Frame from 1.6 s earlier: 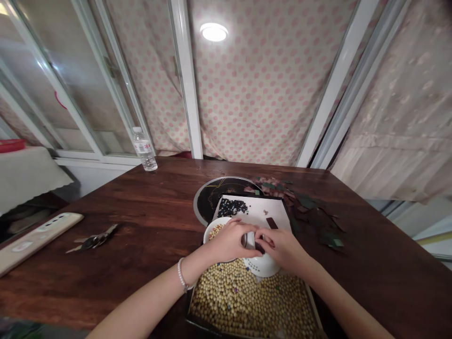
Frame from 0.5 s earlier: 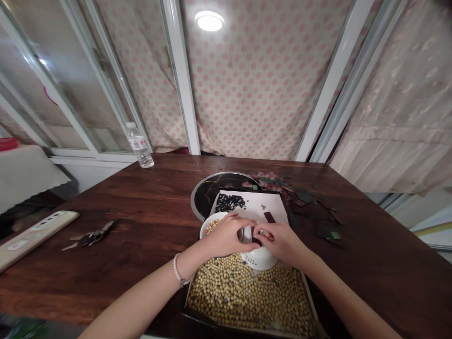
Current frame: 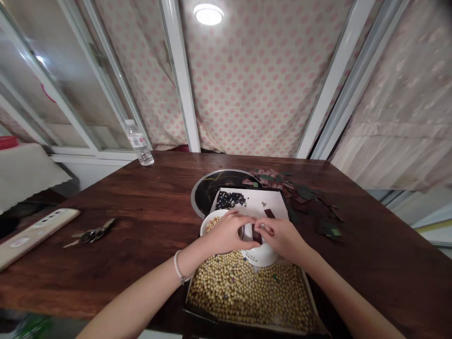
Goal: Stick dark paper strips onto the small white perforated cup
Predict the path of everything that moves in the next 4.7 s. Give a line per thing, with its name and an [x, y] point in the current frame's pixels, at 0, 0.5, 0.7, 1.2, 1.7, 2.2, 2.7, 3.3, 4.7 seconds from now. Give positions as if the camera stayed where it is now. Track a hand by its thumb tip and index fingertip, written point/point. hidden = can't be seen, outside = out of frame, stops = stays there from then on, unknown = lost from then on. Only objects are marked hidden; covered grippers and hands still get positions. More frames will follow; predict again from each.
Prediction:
right hand: [260, 231]/[257, 236] [261, 231]/[258, 237] [262, 233]/[260, 239] [260, 235]/[258, 241] [261, 233]/[258, 238] [265, 226]/[266, 232] [276, 226]/[277, 233] [274, 225]/[273, 231] [262, 257]/[263, 265]

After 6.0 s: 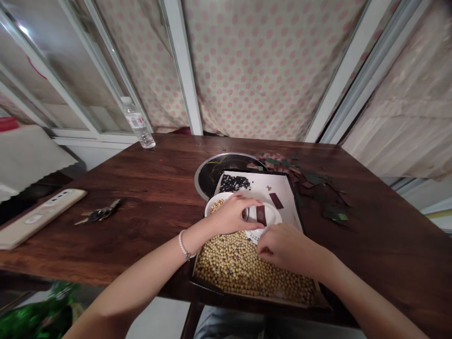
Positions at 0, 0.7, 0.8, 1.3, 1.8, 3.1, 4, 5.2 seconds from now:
right hand: [268, 250]/[276, 261] [271, 214]/[268, 216] [269, 214]/[266, 216] [272, 210]/[268, 212] [270, 215]/[265, 218] [265, 216]/[262, 221] [260, 217]/[256, 220] [261, 217]/[258, 220]

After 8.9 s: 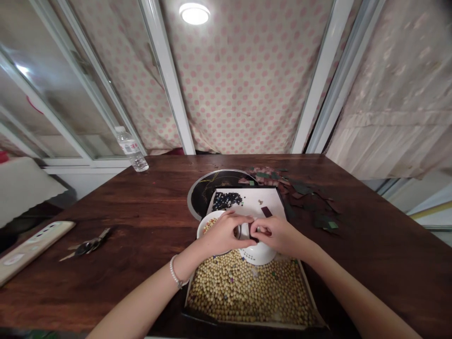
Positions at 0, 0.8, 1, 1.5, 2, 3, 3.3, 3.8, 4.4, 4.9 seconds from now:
small jar with a dark brown strip: [246, 231] [247, 230] [247, 231] [247, 231] [247, 231] [245, 223] [222, 192] [245, 221] [250, 232] [250, 233]
left hand: [256, 247]/[258, 226] [256, 247]/[259, 225] [257, 247]/[258, 226] [257, 246]/[259, 226] [257, 246]/[257, 228] [254, 233]/[255, 215] [229, 195]/[229, 188] [255, 230]/[256, 213] [258, 247]/[261, 224] [259, 248]/[262, 223]
right hand: [257, 232]/[254, 236] [257, 230]/[255, 235] [257, 230]/[254, 235] [258, 231]/[254, 236] [252, 224]/[253, 228] [271, 213]/[275, 220] [245, 222]/[244, 224] [256, 258]/[258, 262] [258, 266]/[263, 274] [264, 236]/[261, 240]

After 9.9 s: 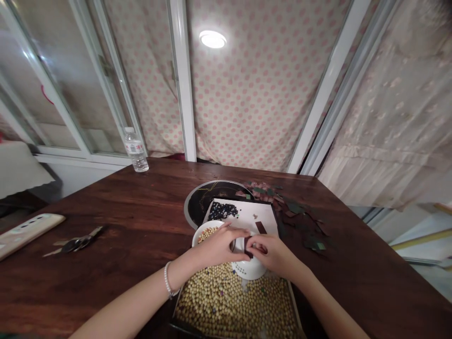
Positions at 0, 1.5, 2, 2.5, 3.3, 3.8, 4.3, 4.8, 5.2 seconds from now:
small jar with a dark brown strip: [242, 245] [238, 243] [239, 244] [239, 244] [243, 243] [243, 243] [242, 242] [242, 238] [213, 201]
left hand: [249, 264]/[253, 238] [240, 258]/[251, 234] unknown

